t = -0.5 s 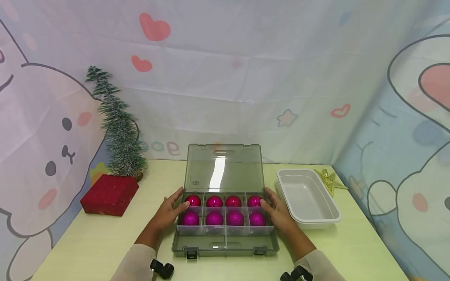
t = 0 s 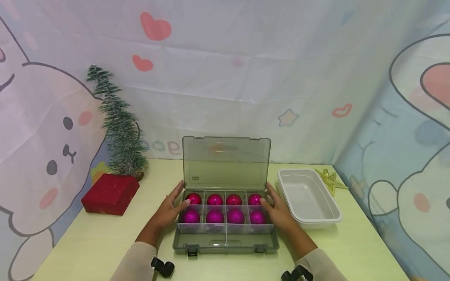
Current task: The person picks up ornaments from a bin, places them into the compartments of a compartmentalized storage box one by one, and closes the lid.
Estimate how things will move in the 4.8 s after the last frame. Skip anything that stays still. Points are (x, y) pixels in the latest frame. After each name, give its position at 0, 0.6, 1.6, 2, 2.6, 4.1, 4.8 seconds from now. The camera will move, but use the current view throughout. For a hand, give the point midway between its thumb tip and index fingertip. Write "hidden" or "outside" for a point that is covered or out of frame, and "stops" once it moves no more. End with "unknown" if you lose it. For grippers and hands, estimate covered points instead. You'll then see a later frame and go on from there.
translucent gray compartment storage box with hinged lid: (226, 205) (226, 206) (226, 217) (225, 217) (225, 213) stops
left hand: (188, 187) (188, 181) (182, 190) (183, 205) (185, 214) (190, 231) (191, 231)
right hand: (260, 187) (262, 181) (270, 192) (266, 207) (260, 219) (257, 233) (255, 236)

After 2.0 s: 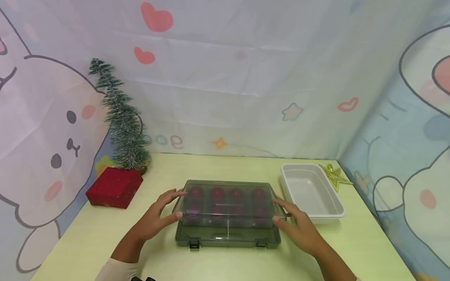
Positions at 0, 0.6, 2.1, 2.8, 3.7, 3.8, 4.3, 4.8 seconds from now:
left hand: (185, 199) (187, 208) (193, 225) stops
right hand: (268, 202) (262, 214) (259, 228) (258, 231) (257, 230) stops

